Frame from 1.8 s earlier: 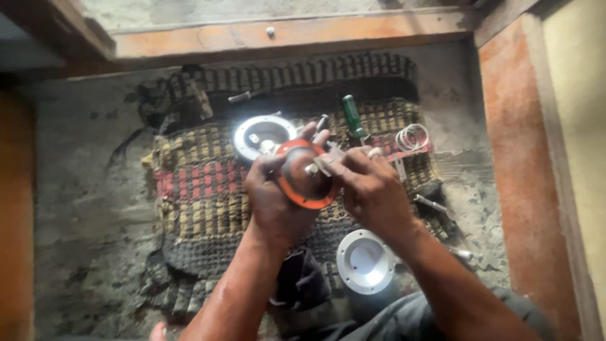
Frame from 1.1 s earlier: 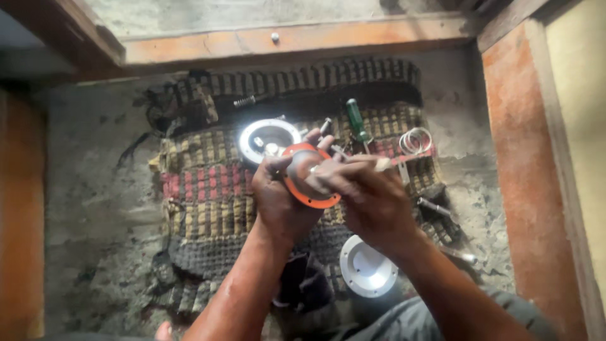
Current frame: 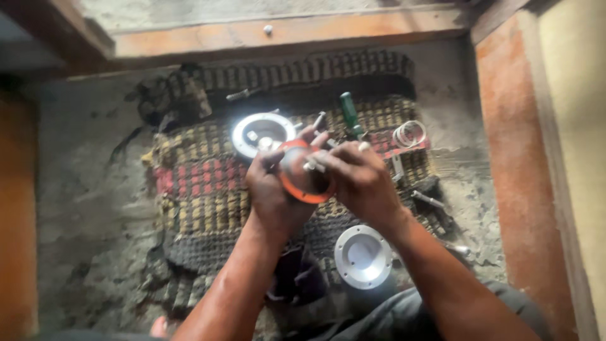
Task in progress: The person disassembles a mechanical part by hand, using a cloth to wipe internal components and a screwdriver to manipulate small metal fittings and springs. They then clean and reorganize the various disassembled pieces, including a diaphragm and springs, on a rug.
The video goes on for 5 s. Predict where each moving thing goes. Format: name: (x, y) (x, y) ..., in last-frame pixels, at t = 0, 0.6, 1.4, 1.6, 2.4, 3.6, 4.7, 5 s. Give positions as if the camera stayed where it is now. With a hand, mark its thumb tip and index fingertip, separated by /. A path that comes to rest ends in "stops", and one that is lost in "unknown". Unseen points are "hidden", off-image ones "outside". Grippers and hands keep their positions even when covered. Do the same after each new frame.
orange-rimmed round diaphragm: (306, 170) (304, 176) (315, 179) (319, 181) (321, 186) (309, 172) (317, 176) (322, 180)
small piece of sandpaper: (317, 163) (330, 151) (331, 164) (332, 166) (332, 157) (336, 189) (339, 174) (341, 173)
left hand: (276, 145)/(314, 126) (274, 155)/(310, 131) (292, 157)/(329, 132) (296, 160)/(333, 134) (307, 163)/(341, 136) (289, 160)/(317, 118) (298, 159)/(323, 125) (303, 172)/(329, 125)
right hand: (328, 172)/(313, 153) (346, 171)/(327, 152) (329, 166)/(324, 165) (329, 167)/(327, 168) (328, 159)/(326, 163) (329, 167)/(318, 159) (340, 166)/(339, 148) (343, 156)/(339, 148)

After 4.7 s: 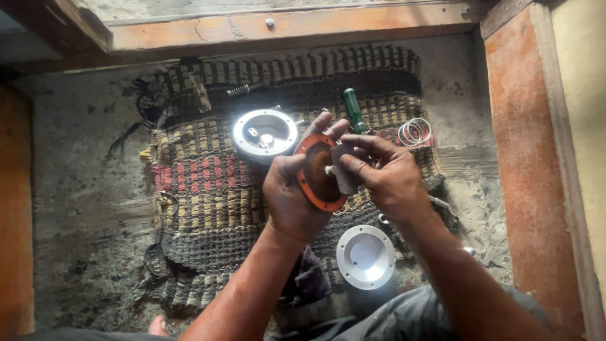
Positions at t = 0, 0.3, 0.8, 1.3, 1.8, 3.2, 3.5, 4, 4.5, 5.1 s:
orange-rimmed round diaphragm: (322, 172) (327, 177) (322, 174) (267, 147) (272, 153) (335, 160) (304, 153) (241, 138) (262, 147) (314, 155)
small piece of sandpaper: (344, 170) (345, 169) (338, 178) (333, 199) (333, 199) (333, 199) (333, 199) (333, 199) (333, 199) hidden
dark purple cloth: (307, 277) (307, 277) (307, 277) (307, 277) (336, 237) (341, 200) (379, 245) (292, 254) (291, 254) (326, 213)
left hand: (302, 155)/(328, 119) (307, 168)/(334, 120) (305, 165)/(328, 115) (220, 114)/(250, 97) (198, 109)/(270, 114) (335, 165)/(345, 111) (371, 219)/(391, 131) (195, 129)/(226, 54) (223, 131)/(253, 70) (318, 163)/(312, 96)
right hand: (345, 162)/(345, 143) (349, 151)/(344, 143) (341, 163)/(337, 157) (339, 188)/(333, 169) (354, 228)/(340, 211) (339, 205)/(350, 192) (344, 188)/(342, 179) (329, 199)/(330, 189) (314, 246)/(314, 241) (332, 188)/(328, 174)

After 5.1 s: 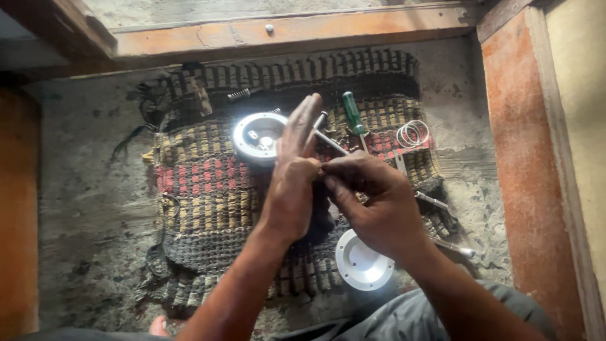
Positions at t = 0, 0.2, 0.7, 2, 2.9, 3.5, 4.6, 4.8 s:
orange-rimmed round diaphragm: (310, 156) (318, 158) (309, 157) (332, 172) (344, 162) hidden (271, 165) (272, 165)
small piece of sandpaper: hidden hidden hidden hidden hidden hidden (329, 191) (346, 177)
dark purple cloth: (322, 213) (329, 217) (327, 218) hidden (297, 193) hidden (326, 287) (326, 287)
left hand: (313, 163)/(308, 99) (318, 168)/(315, 110) (317, 165)/(302, 108) (338, 192)/(337, 113) (365, 177)/(358, 128) (361, 233)/(408, 166) (210, 147)/(252, 129) (214, 146)/(255, 133)
right hand: (328, 188)/(324, 175) (329, 185)/(328, 173) (327, 193)/(318, 180) (347, 178)/(339, 170) (340, 189)/(349, 173) (345, 153)/(328, 158) (320, 204)/(338, 173) (348, 186)/(344, 175)

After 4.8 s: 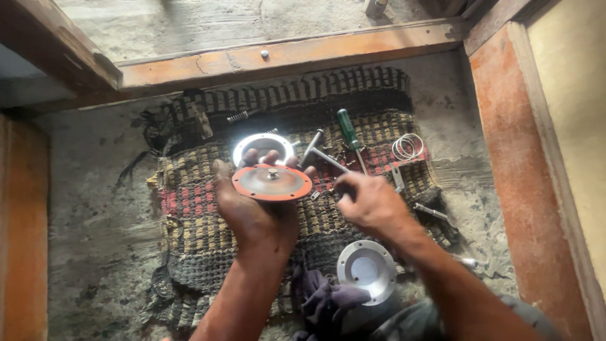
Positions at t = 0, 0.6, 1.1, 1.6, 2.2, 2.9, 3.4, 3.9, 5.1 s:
orange-rimmed round diaphragm: (272, 182) (300, 189) (303, 190) (298, 196) (283, 195) (288, 204) (290, 211) (294, 210) (282, 205)
small piece of sandpaper: (345, 190) (312, 181) (313, 185) (323, 182) (318, 214) (304, 211) (307, 205) (312, 200) (296, 210)
left hand: (215, 167)/(254, 152) (262, 168)/(283, 146) (271, 164)/(292, 140) (258, 169)/(276, 144) (245, 159)/(277, 148) (259, 168)/(280, 168) (257, 168)/(276, 174) (261, 170)/(278, 175) (241, 172)/(281, 173)
right hand: (347, 199)/(343, 188) (325, 202)/(318, 191) (326, 201)/(317, 197) (351, 171)/(347, 165) (329, 221)/(322, 199) (322, 216)/(313, 214) (334, 205)/(319, 207) (331, 201)/(323, 199) (309, 221)/(304, 214)

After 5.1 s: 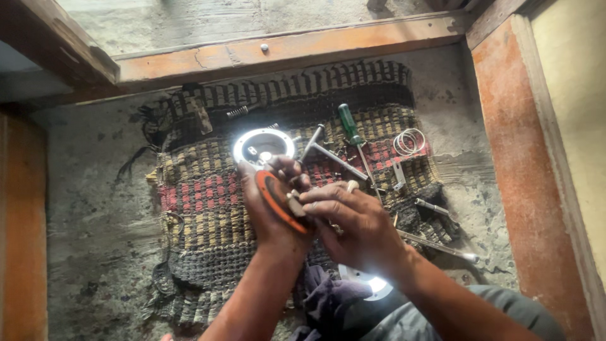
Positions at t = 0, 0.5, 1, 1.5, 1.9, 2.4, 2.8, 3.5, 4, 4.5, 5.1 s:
orange-rimmed round diaphragm: (282, 201) (281, 202) (285, 204) (294, 210) (314, 220) (314, 224) (318, 224) (309, 213) (310, 215) (299, 212) (302, 189)
small piece of sandpaper: (296, 206) (295, 208) (300, 201) (341, 200) (327, 190) (325, 195) (324, 194) (315, 223) (322, 209) (329, 203) (335, 197)
left hand: (240, 167)/(280, 169) (250, 168)/(280, 186) (246, 166)/(279, 180) (262, 159)/(286, 170) (286, 160)/(314, 171) (298, 172)/(319, 176) (301, 177)/(318, 175) (295, 157)/(315, 159) (287, 162)/(305, 160) (270, 162)/(285, 160) (276, 166)/(298, 147)
right hand: (310, 217)/(305, 209) (311, 219)/(306, 210) (314, 208)/(306, 201) (338, 184)/(328, 164) (325, 191)/(330, 185) (324, 189)/(330, 185) (325, 187)/(331, 184) (319, 212)/(313, 207) (327, 208)/(320, 197) (311, 212)/(312, 201) (325, 178)/(318, 172)

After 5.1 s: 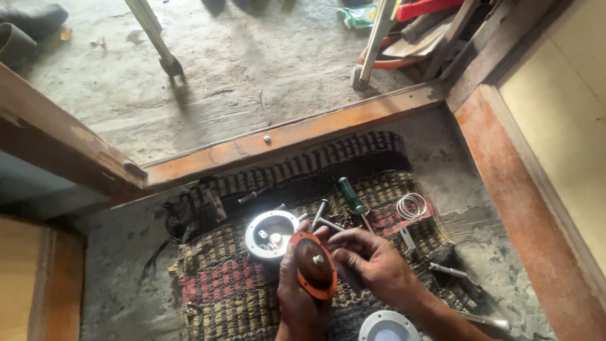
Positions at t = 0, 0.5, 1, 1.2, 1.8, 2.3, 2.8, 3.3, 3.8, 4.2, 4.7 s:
orange-rimmed round diaphragm: (313, 265) (313, 265) (309, 262) (319, 270) (316, 267) (322, 270) (314, 267) (315, 267) (309, 268) (313, 265) (325, 270)
small piece of sandpaper: (347, 270) (331, 272) (331, 270) (337, 253) (335, 254) (348, 246) (318, 278) (320, 263) (336, 262) (348, 261) (347, 268)
left hand: (286, 246)/(307, 223) (288, 247)/(309, 221) (296, 256)/(309, 218) (307, 267)/(318, 222) (307, 267)/(317, 222) (295, 257)/(318, 223) (269, 244)/(301, 227) (279, 245)/(295, 227) (282, 246)/(290, 225) (280, 243)/(298, 219) (295, 242)/(313, 221)
right hand: (335, 252)/(328, 246) (331, 263)/(322, 245) (335, 262)/(329, 246) (343, 243)/(339, 236) (339, 246)/(338, 244) (354, 232)/(351, 230) (333, 286)/(323, 282) (332, 273)/(325, 266) (334, 278)/(326, 269) (350, 251)/(351, 245) (337, 268)/(344, 262)

